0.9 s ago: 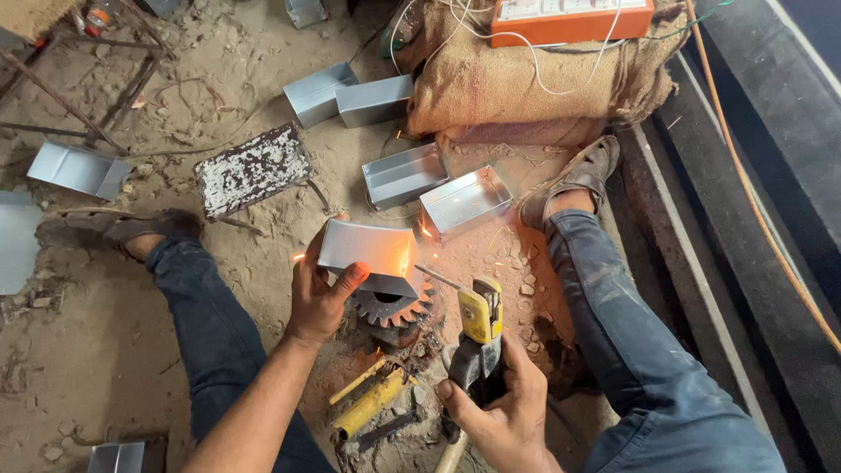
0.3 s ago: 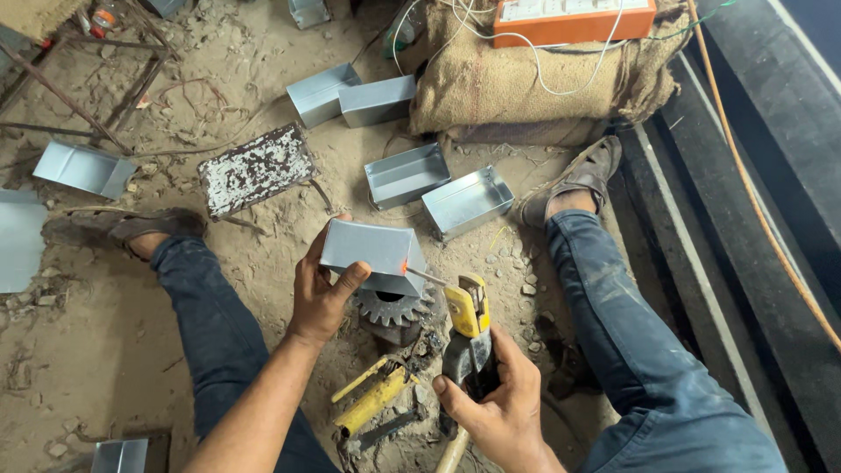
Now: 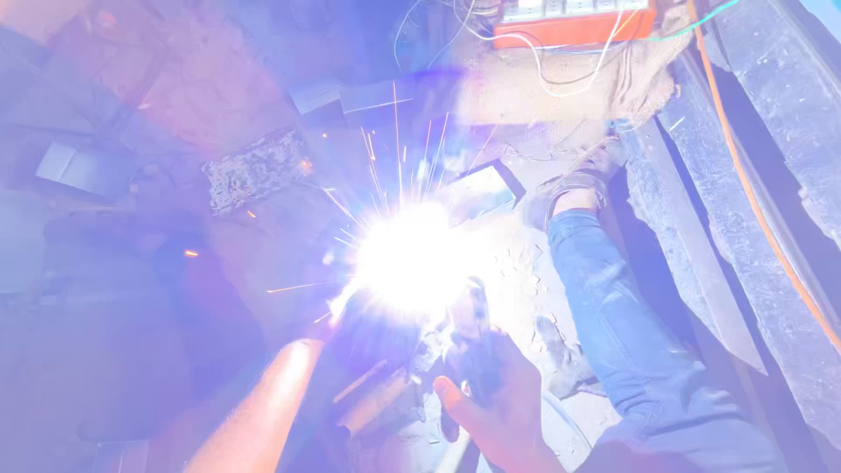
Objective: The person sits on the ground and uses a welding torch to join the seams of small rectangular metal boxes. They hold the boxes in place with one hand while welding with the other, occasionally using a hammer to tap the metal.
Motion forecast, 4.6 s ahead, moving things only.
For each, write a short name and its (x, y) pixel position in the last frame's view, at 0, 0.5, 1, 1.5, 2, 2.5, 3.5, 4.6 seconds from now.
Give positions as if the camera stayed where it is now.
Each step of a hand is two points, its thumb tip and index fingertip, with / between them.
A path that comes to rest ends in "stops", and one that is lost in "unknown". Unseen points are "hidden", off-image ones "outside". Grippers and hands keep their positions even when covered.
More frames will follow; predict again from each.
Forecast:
rectangular sheet metal box: (376, 259) (374, 263) (375, 263) (374, 260) (371, 259) (374, 258) (369, 260) (395, 279)
yellow and black welding electrode holder: (470, 339) (490, 342) (472, 340) (470, 340) (471, 338) (514, 330) (526, 323) (493, 324)
left hand: (365, 270)/(347, 226) (367, 270)/(348, 223) (367, 273)/(350, 227) (368, 272)/(352, 226) (366, 274)/(351, 230) (367, 267)/(350, 221) (423, 291)/(399, 283) (386, 280)/(376, 239)
right hand: (443, 380)/(458, 339) (460, 377)/(483, 334) (445, 382)/(463, 340) (444, 381)/(463, 343) (451, 385)/(467, 353) (477, 361)/(500, 333) (491, 348)/(518, 317) (466, 352)/(492, 318)

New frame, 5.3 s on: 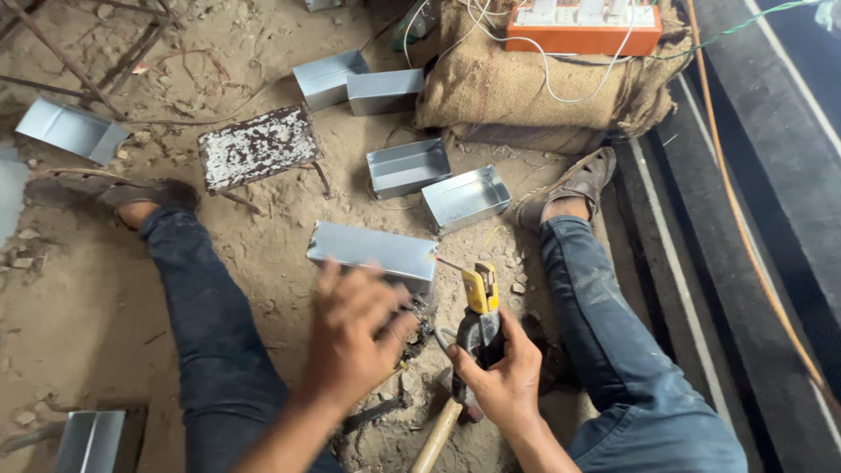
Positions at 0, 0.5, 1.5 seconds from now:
left hand: (414, 320)/(399, 296) (455, 394)/(449, 357) (456, 399)/(449, 359)

